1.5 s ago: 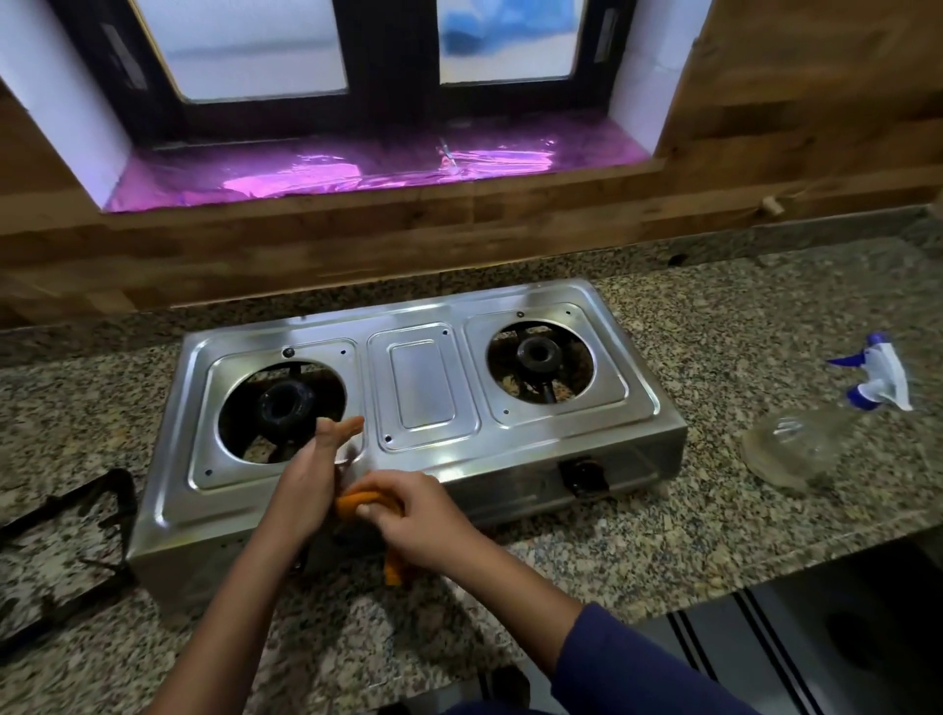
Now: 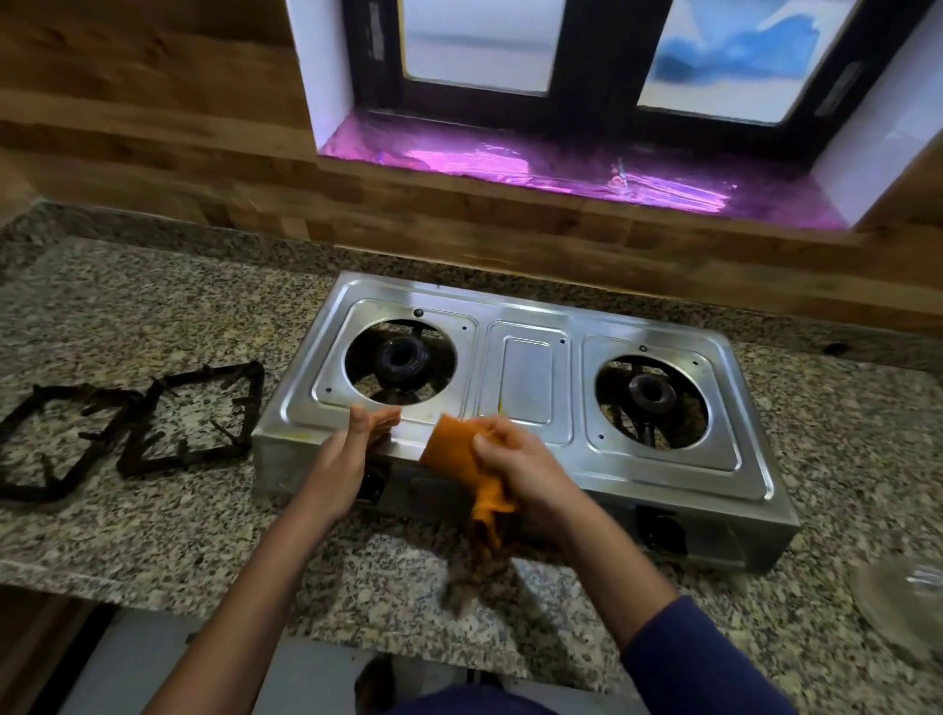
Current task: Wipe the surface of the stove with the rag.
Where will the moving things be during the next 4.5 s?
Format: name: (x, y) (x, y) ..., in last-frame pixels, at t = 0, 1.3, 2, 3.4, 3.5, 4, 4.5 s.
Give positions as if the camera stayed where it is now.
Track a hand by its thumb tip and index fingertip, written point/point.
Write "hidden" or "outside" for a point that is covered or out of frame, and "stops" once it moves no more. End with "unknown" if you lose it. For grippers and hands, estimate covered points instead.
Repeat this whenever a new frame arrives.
orange rag: (471, 469) (503, 435) (485, 428) (637, 542) (705, 560) (798, 611) (781, 607)
left hand: (358, 405)/(404, 407) (370, 407)/(407, 409) (352, 404)/(399, 406) (537, 442)/(540, 434) (592, 485)/(585, 456) (654, 555)/(657, 496) (613, 544)/(615, 486)
right hand: (468, 443)/(462, 434) (464, 408)/(466, 407) (461, 395)/(463, 392) (626, 498)/(627, 486) (703, 520)/(705, 510) (789, 615)/(800, 584) (757, 594)/(780, 590)

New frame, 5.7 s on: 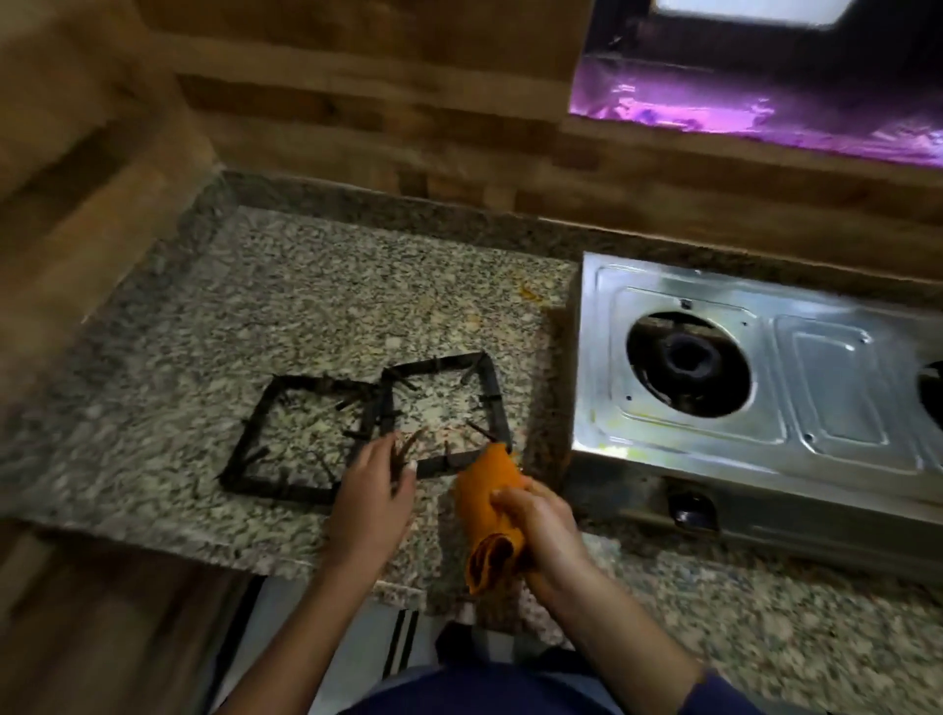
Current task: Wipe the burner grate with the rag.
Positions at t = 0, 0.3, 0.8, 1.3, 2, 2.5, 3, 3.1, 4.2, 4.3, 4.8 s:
orange rag: (489, 516) (470, 440) (487, 499) (496, 489) (570, 361) (586, 350) (607, 296) (591, 266) (641, 411) (682, 415) outside
black square burner grate: (442, 413) (438, 413) (453, 423) (460, 414) (412, 374) (528, 353) (575, 318) (592, 313) (762, 324) (811, 307) outside
left hand: (412, 461)/(387, 431) (397, 439)/(385, 437) (421, 404)/(411, 446) (415, 380)/(430, 431) (302, 360)/(345, 417) (458, 332)/(462, 398) (537, 267)/(518, 354) (575, 255)/(538, 346) (770, 254)/(683, 355) (859, 255)/(756, 337) outside
right hand: (495, 495)/(490, 489) (477, 473)/(473, 434) (488, 473)/(482, 448) (503, 480)/(491, 444) (581, 350)/(564, 325) (611, 317)/(601, 329) (648, 252)/(642, 212) (642, 219)/(635, 142) (707, 356)/(692, 350) (763, 361)/(752, 346) outside

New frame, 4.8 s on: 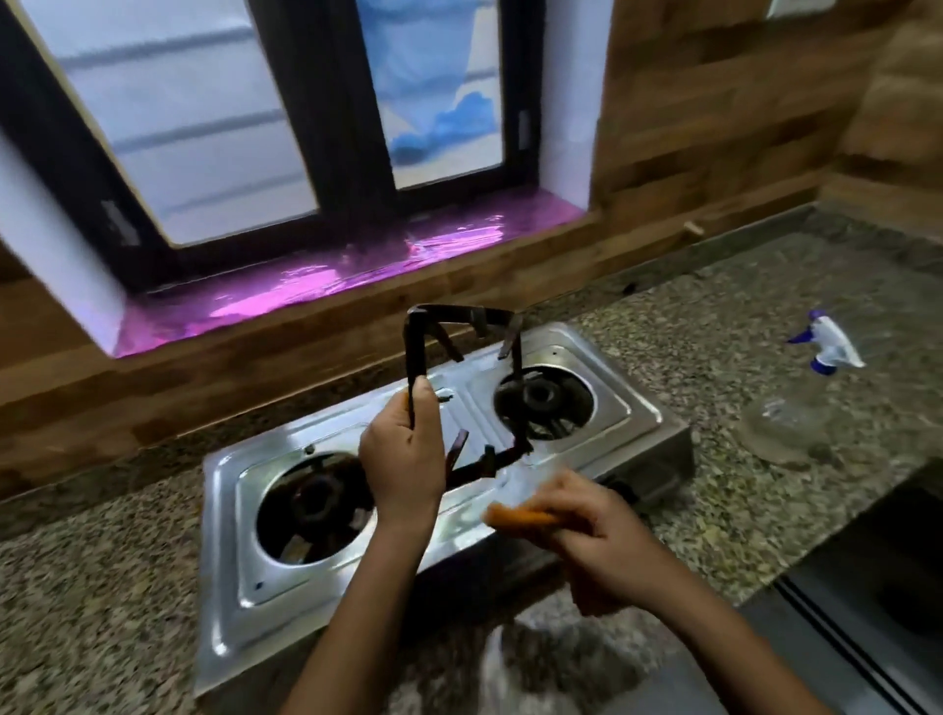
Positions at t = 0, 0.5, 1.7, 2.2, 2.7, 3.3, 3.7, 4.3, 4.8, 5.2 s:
orange rag: (533, 523) (670, 562) (668, 558) (668, 558) (668, 558) (668, 558) (657, 560) (481, 663) outside outside
black square burner grate: (466, 395) (567, 410) (553, 383) (552, 383) (551, 391) stops
left hand: (420, 380)/(428, 432) (496, 401)/(527, 436) (554, 418)/(515, 400) (541, 414)/(532, 424) (545, 426)/(532, 439) (539, 436)/(527, 442) (574, 468)/(557, 438) (414, 573)/(413, 546) outside outside
right hand: (541, 530)/(510, 514) (663, 508)/(653, 496) (605, 385)/(602, 376) (600, 384)/(602, 380) (603, 395)/(605, 396) (607, 398)/(603, 395) (667, 518)/(667, 510) (467, 658)/(459, 653) outside outside

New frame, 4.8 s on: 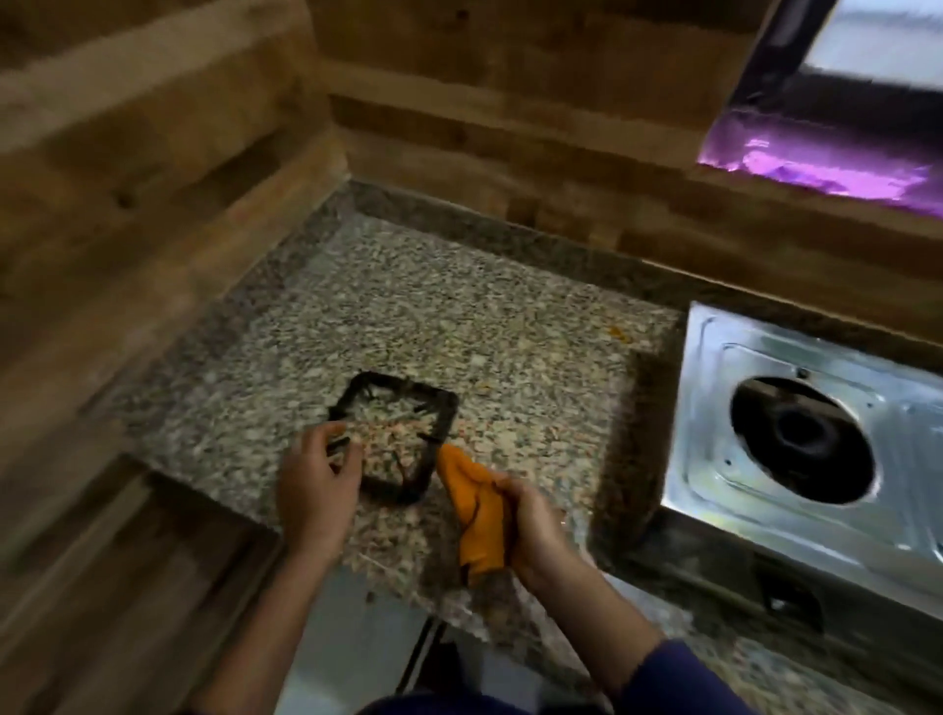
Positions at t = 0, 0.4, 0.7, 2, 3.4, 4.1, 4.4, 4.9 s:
orange rag: (477, 509) (420, 463) (484, 518) (941, 275) outside outside outside outside
black square burner grate: (390, 435) (385, 436) (412, 462) (852, 419) outside outside outside outside
left hand: (355, 443)/(341, 434) (336, 384)/(329, 428) (358, 409)/(366, 447) (816, 326)/(805, 375) outside outside outside outside
right hand: (487, 484)/(468, 480) (426, 490)/(411, 471) (485, 498)/(471, 483) (917, 320)/(911, 279) outside outside outside outside

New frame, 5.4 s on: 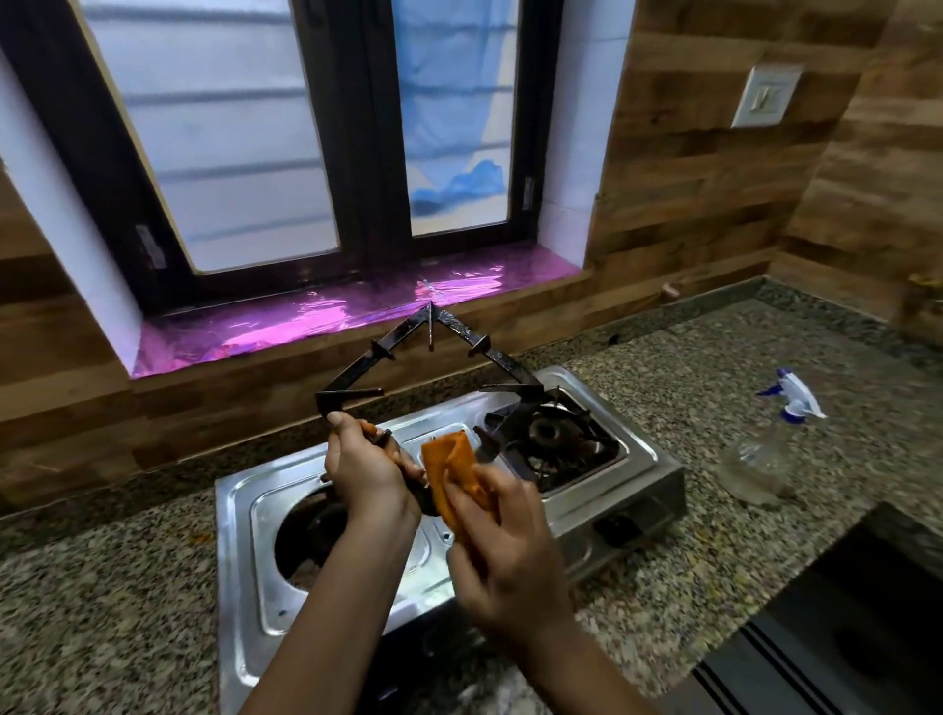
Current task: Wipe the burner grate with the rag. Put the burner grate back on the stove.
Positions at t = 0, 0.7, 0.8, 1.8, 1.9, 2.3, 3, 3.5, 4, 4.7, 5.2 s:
orange rag: (454, 475) (631, 604) (625, 614) (636, 599) stops
black square burner grate: (432, 405) (506, 480) (515, 499) (341, 537) (325, 539) (314, 542) (318, 538) (325, 540) (341, 528) stops
left hand: (335, 411)/(373, 433) (420, 459)/(450, 489) (432, 468)/(460, 499) (319, 597)/(311, 580) (309, 596)/(296, 582) (321, 586)/(304, 587) (348, 576)/(361, 590) (261, 590)/(252, 593) (298, 595)/(293, 599) (302, 593)/(295, 591) (300, 593)/(293, 590)
right hand: (460, 535)/(443, 476) (620, 594)/(630, 597) (617, 596)/(632, 597) (411, 486)/(410, 478) (389, 483)/(394, 485) (371, 500)/(377, 503) (352, 486)/(355, 482) (355, 487)/(355, 484) (369, 470)/(357, 474) (393, 466)/(370, 471) (389, 460)/(368, 463)

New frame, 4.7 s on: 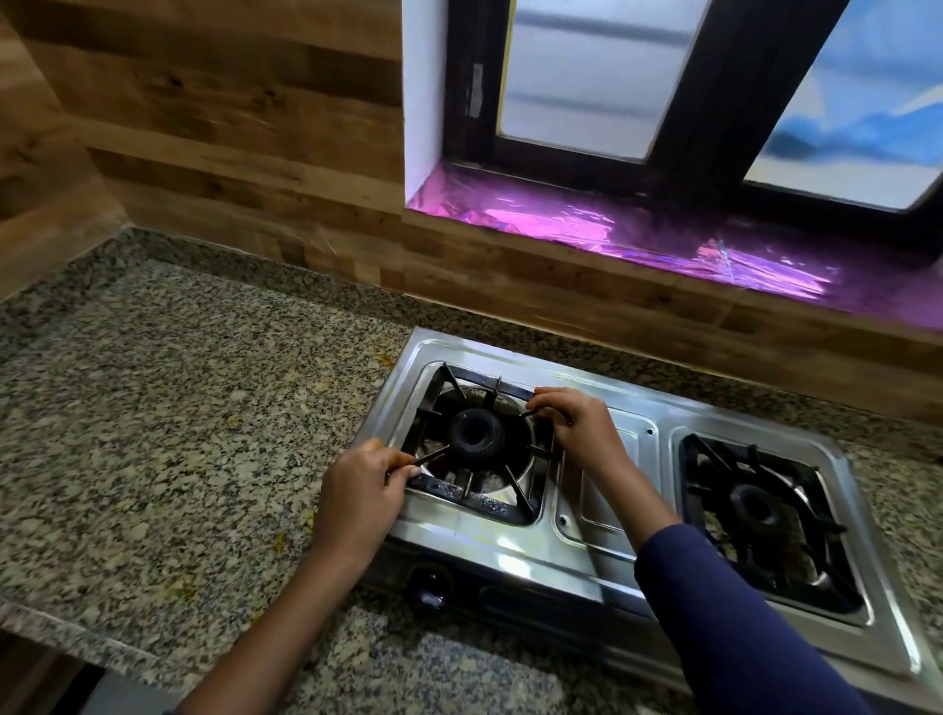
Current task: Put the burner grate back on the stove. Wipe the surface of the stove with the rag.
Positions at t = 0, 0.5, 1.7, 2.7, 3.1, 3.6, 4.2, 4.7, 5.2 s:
orange rag: outside outside outside outside (416, 597) (343, 544) (375, 402) (384, 382) (343, 506)
left hand: (415, 467)/(412, 460) (414, 465)/(411, 458) (502, 512)/(502, 469) (572, 666)/(599, 624) (394, 542)/(411, 526) (329, 522)/(317, 509) (306, 441)/(317, 449) (301, 428)/(315, 436) (329, 413)/(342, 419)
right hand: (554, 416)/(531, 406) (554, 408)/(533, 398) (605, 532)/(600, 512) outside (427, 565)/(430, 553) (348, 536)/(361, 504) (377, 361)/(401, 352) (392, 357)/(407, 360) (351, 505)/(368, 489)

